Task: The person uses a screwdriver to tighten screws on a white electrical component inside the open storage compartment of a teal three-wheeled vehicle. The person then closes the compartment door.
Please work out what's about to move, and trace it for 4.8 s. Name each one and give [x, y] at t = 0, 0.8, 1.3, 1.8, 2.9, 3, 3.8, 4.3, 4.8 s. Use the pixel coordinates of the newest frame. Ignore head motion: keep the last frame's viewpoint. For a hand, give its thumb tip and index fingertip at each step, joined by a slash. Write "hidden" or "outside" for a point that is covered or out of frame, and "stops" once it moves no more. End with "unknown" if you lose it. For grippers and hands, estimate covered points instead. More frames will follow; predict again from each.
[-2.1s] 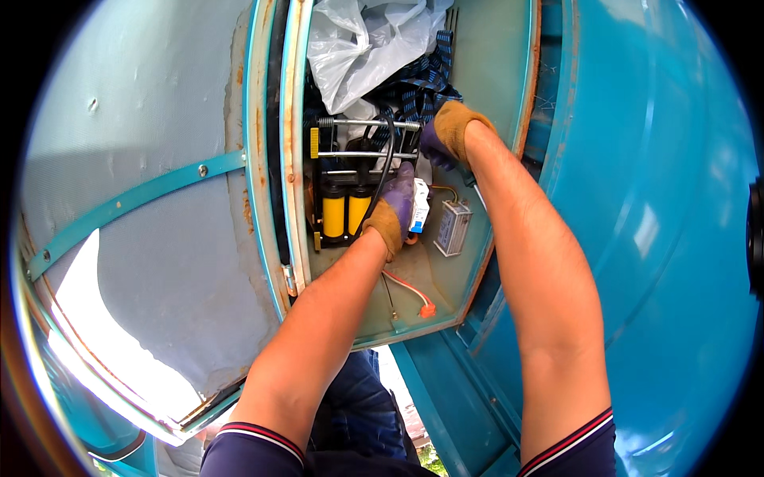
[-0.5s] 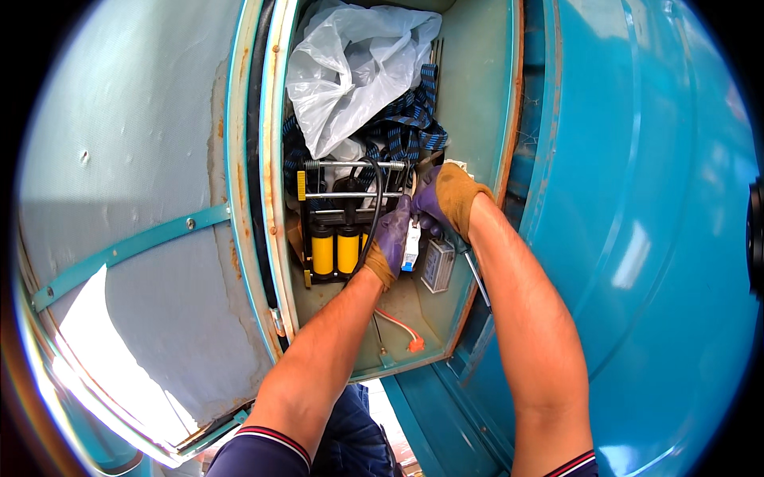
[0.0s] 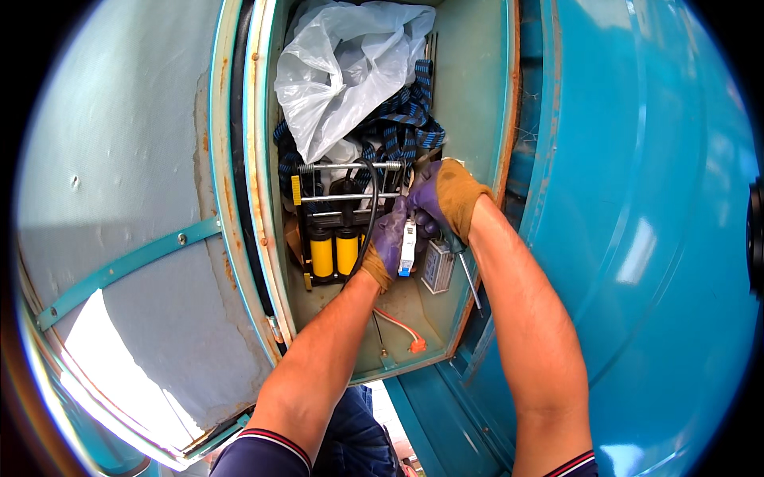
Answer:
green-handled screwdriver: [460, 253] [456, 251] [478, 214] [467, 255] [456, 245] [456, 241] [453, 257] [452, 258] [438, 264]
white and blue circuit breaker: [407, 248] [414, 234] stops
left hand: [402, 196]/[422, 207] [399, 183]/[424, 201] [409, 181]/[429, 204] [415, 184]/[433, 191] [417, 182]/[430, 208] stops
right hand: [417, 196]/[411, 198] [414, 191]/[417, 187] [493, 150]/[484, 119] [425, 186]/[427, 167] [485, 195]/[487, 146] [505, 199]/[512, 144] [509, 256]/[531, 210] [505, 262]/[524, 219] [452, 298]/[458, 260]

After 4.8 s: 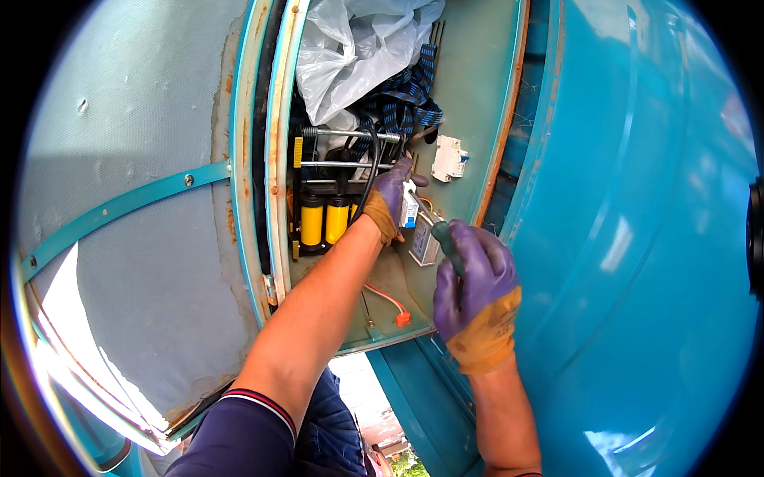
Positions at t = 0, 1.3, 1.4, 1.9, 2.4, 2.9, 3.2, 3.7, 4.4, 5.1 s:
green-handled screwdriver: [438, 228] [450, 230] [441, 232] [451, 226] [435, 232] [451, 234] [442, 236] [441, 236] [436, 238] [447, 244]
right hand: [449, 262]/[458, 224] [460, 248]/[483, 213] [456, 248]/[479, 211] [464, 235]/[488, 205] [442, 266]/[449, 223] [467, 247]/[464, 238] [461, 248]/[462, 234] [456, 240]/[451, 233] [443, 270]/[455, 241] [456, 257]/[457, 242]

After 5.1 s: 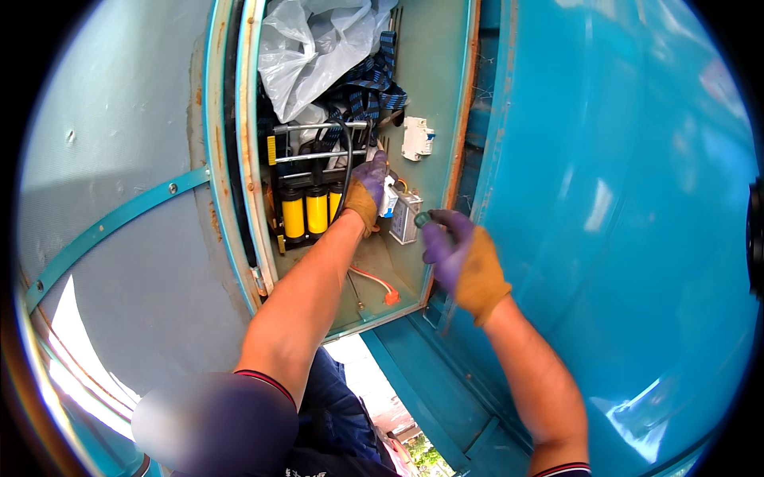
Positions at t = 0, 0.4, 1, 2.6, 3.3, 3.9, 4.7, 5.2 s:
green-handled screwdriver: [421, 219] [426, 219] [424, 211] [409, 222] [423, 225] [410, 226] [450, 204] [369, 183]
white and blue circuit breaker: [388, 197] [389, 197] [384, 196] [381, 203] [385, 205] [385, 205] [379, 189] [370, 180]
left hand: [381, 149]/[393, 172] [378, 151]/[392, 177] [374, 155]/[389, 181] [380, 158]/[382, 176] [382, 158]/[385, 179] [379, 155]/[382, 175] [367, 144]/[390, 169] [366, 142]/[382, 166]
right hand: [431, 231]/[431, 216] [432, 232]/[442, 216] [432, 224]/[424, 217] [416, 256]/[417, 227] [428, 237]/[429, 212] [412, 235]/[413, 218] [447, 220]/[453, 187] [381, 208]/[387, 193]

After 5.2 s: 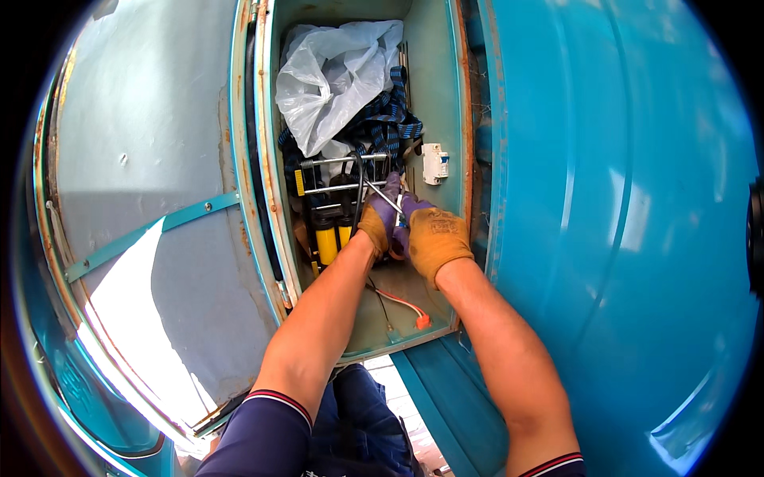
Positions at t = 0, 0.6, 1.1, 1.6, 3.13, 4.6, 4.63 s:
green-handled screwdriver: [399, 211] [474, 173] [462, 213] [455, 224] [447, 395] [514, 406] [520, 414]
white and blue circuit breaker: [401, 209] [418, 192] [413, 166] [414, 163] [410, 308] hidden hidden
left hand: [397, 174]/[414, 196] [404, 195]/[396, 191] [407, 216]/[406, 186] [409, 205]/[410, 190] [329, 461]/[319, 452] [354, 455]/[345, 447] [357, 455]/[347, 447]
right hand: [411, 234]/[417, 220] [458, 188]/[461, 177] [439, 218]/[446, 203] [431, 227]/[438, 211] [448, 403]/[446, 399] [505, 415]/[505, 404] [516, 421]/[516, 410]

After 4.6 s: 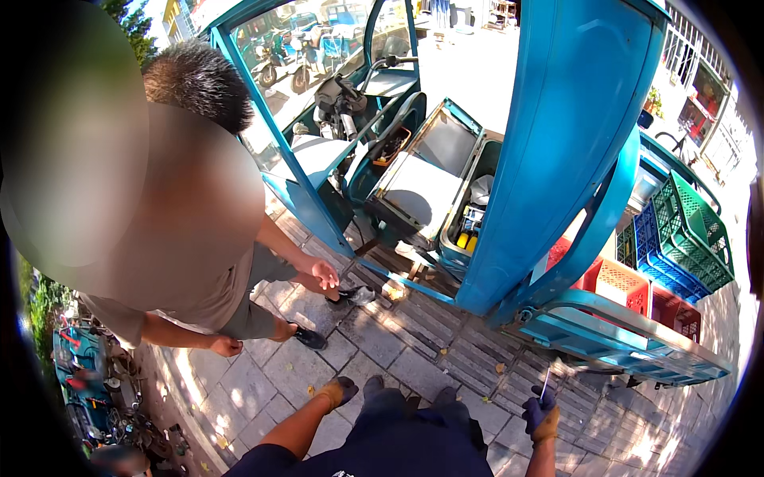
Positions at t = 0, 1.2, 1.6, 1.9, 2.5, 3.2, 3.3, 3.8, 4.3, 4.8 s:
green-handled screwdriver: [542, 395] [623, 273] hidden hidden hidden [614, 272] [615, 274] [603, 279] [592, 288] [591, 288]
left hand: [359, 391]/[355, 387] [356, 428]/[352, 427] [352, 427]/[350, 427] [347, 417]/[348, 416] [349, 407]/[352, 406] [335, 395]/[335, 396] [338, 387]/[338, 387] [351, 391]/[348, 397] [383, 392]/[379, 391] [411, 372]/[412, 368]
right hand: [535, 402]/[538, 391] [617, 271]/[617, 271] [631, 276]/[631, 272] [629, 278]/[629, 275] [626, 278]/[627, 274] [614, 275]/[615, 276] [613, 276]/[614, 276] [607, 283]/[604, 286] [600, 288]/[600, 286] [598, 288]/[598, 282]

